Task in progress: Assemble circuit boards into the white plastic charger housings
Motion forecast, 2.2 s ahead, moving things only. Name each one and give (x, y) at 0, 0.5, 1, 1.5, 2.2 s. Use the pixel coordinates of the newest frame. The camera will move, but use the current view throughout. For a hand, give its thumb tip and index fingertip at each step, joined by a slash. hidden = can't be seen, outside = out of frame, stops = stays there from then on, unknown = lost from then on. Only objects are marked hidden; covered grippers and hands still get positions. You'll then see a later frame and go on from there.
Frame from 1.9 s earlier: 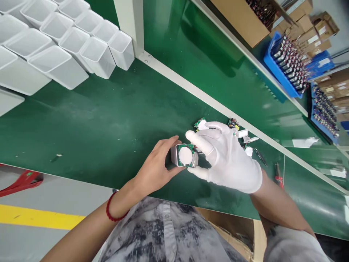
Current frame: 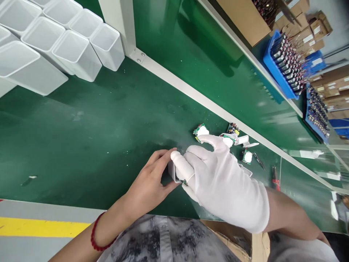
white charger housing: (173, 171) (179, 168) (174, 174) (184, 166) (184, 161)
green circuit board with plug: (180, 175) (182, 168) (180, 167) (189, 161) (189, 155)
left hand: (175, 175)/(180, 151) (181, 177)/(181, 156) (188, 180)/(189, 166) (200, 172)/(209, 161) (195, 167)/(198, 150)
right hand: (186, 171)/(174, 152) (197, 177)/(198, 161) (186, 180)/(175, 149) (207, 169)/(185, 142) (203, 166)/(185, 149)

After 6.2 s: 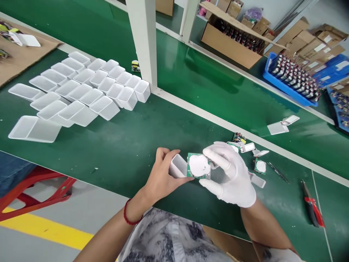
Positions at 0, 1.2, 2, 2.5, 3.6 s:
white charger housing: (178, 167) (183, 175) (186, 180) (189, 171) (193, 174)
green circuit board with plug: (198, 165) (195, 178) (199, 180) (191, 169) (195, 169)
left hand: (191, 177)/(180, 154) (193, 190)/(191, 161) (193, 185)/(197, 164) (191, 186)/(192, 160) (186, 172)/(194, 159)
right hand: (201, 177)/(204, 152) (197, 188)/(199, 172) (191, 190)/(190, 172) (189, 175)/(182, 166) (196, 174)/(182, 156)

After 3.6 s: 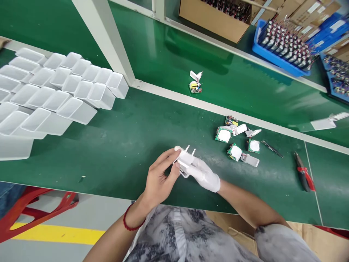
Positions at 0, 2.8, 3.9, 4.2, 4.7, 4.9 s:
white charger housing: (183, 166) (270, 98) hidden hidden hidden (161, 158)
green circuit board with plug: (185, 161) (286, 64) hidden hidden (72, 147) (124, 134)
green circuit board with plug: (195, 87) (195, 87) (268, 109) (274, 100) (200, 122) (199, 124)
black tweezers: (272, 148) hidden hidden (290, 95) (217, 142) (178, 168)
left hand: (177, 165)/(181, 152) (185, 158)/(182, 138) (175, 147)/(181, 148) (131, 134)/(148, 140) (116, 127)/(127, 136) (137, 126)/(145, 132)
right hand: (184, 166)/(171, 150) (257, 115)/(237, 115) (264, 112)/(269, 112) (263, 101)/(261, 106) (200, 127)/(201, 115) (189, 166)/(181, 150)

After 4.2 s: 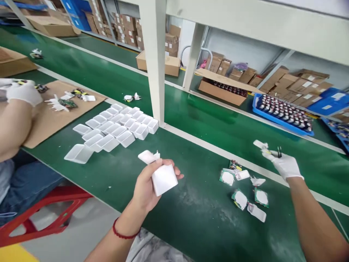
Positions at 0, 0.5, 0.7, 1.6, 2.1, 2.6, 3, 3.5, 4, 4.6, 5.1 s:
white charger housing: (164, 179) (165, 176) (179, 173) (188, 173) (190, 171) (232, 181) (215, 171) (230, 141) (223, 147) stops
green circuit board with plug: (153, 160) (150, 160) (165, 159) (173, 159) (178, 156) (214, 182) (212, 168) (234, 134) (231, 142) stops
green circuit board with plug: (271, 153) (206, 161) stops
white charger housing: hidden hidden hidden hidden hidden hidden hidden (137, 131) (130, 128) (163, 189) (173, 191)
green circuit board with plug: (128, 98) (128, 98) (128, 98) (128, 98) (128, 98) (128, 98) (128, 98) (128, 98) (128, 98) (170, 125) (159, 183)
black tweezers: (279, 151) (218, 179) (183, 194) (182, 191) (182, 211) (215, 194) (217, 182) (209, 177) (203, 174) (206, 174) (206, 174)
left hand: (163, 160)/(170, 165) (156, 154)/(160, 160) (165, 156)/(168, 160) (177, 162)/(183, 164) (180, 160)/(183, 161) (207, 190)/(201, 162) (199, 204)/(193, 160) (146, 154)/(144, 143) (140, 136)/(141, 138) (166, 207)/(171, 186) (179, 203)/(178, 178)
right hand: (261, 152)/(261, 156) (205, 165)/(207, 155) (192, 195)/(188, 180) (193, 213)/(186, 191) (200, 218)/(187, 213) (202, 197)/(200, 176) (206, 182)/(203, 168) (239, 139)/(244, 137) (206, 177)/(204, 170) (189, 128)/(189, 124) (194, 206)/(188, 181)

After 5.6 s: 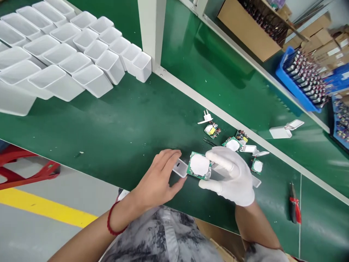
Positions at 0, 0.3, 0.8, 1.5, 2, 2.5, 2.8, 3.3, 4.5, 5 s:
white charger housing: (181, 167) (186, 173) (186, 169) (183, 169) (183, 168) (183, 168) (183, 169) (185, 170) (185, 174) (186, 169)
green circuit board with plug: (200, 166) (206, 167) (200, 172) (191, 170) (190, 169) (190, 168) (190, 168) (188, 169) (185, 168) (185, 163)
left hand: (184, 173)/(186, 156) (185, 186)/(187, 154) (184, 176)/(190, 159) (180, 176)/(189, 157) (180, 175)/(189, 157) (180, 176)/(189, 157) (180, 176)/(189, 157) (181, 176)/(189, 158) (182, 168)/(189, 159) (181, 169)/(189, 155)
right hand: (198, 180)/(205, 155) (203, 182)/(212, 157) (201, 183)/(202, 164) (191, 180)/(195, 164) (190, 180)/(195, 166) (192, 181)/(195, 165) (191, 179)/(196, 165) (187, 180)/(189, 156) (187, 172)/(184, 164) (185, 170)/(185, 156)

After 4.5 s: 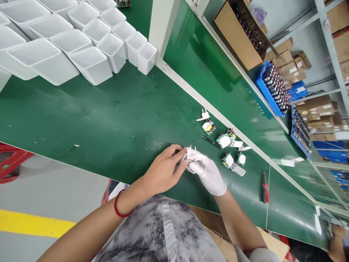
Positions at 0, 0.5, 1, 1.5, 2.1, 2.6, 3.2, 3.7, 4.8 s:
white charger housing: (191, 165) (188, 156) (190, 159) (193, 163) (229, 159) (248, 151) (288, 129) (316, 114) (316, 114)
green circuit board with plug: (193, 159) (190, 151) (192, 153) (195, 156) (232, 138) (259, 133) (299, 119) (328, 108) (328, 108)
white charger housing: (92, 65) (92, 65) (92, 65) (92, 65) (92, 65) (92, 65) (91, 64) (122, 89) (193, 152)
green circuit board with plug: (123, 3) (123, 3) (123, 3) (123, 3) (123, 3) (123, 3) (123, 3) (123, 3) (230, 155)
left hand: (186, 160)/(190, 152) (185, 161)/(190, 149) (185, 159)/(189, 151) (185, 160)/(188, 151) (178, 152)/(182, 148) (183, 156)/(184, 152) (123, 92)/(113, 69) (141, 101)/(142, 93) (202, 160)/(198, 142)
right hand: (190, 164)/(186, 157) (188, 162)/(186, 150) (191, 163)/(186, 153) (193, 164)/(188, 152) (215, 150)/(202, 141) (228, 148)/(217, 137) unknown

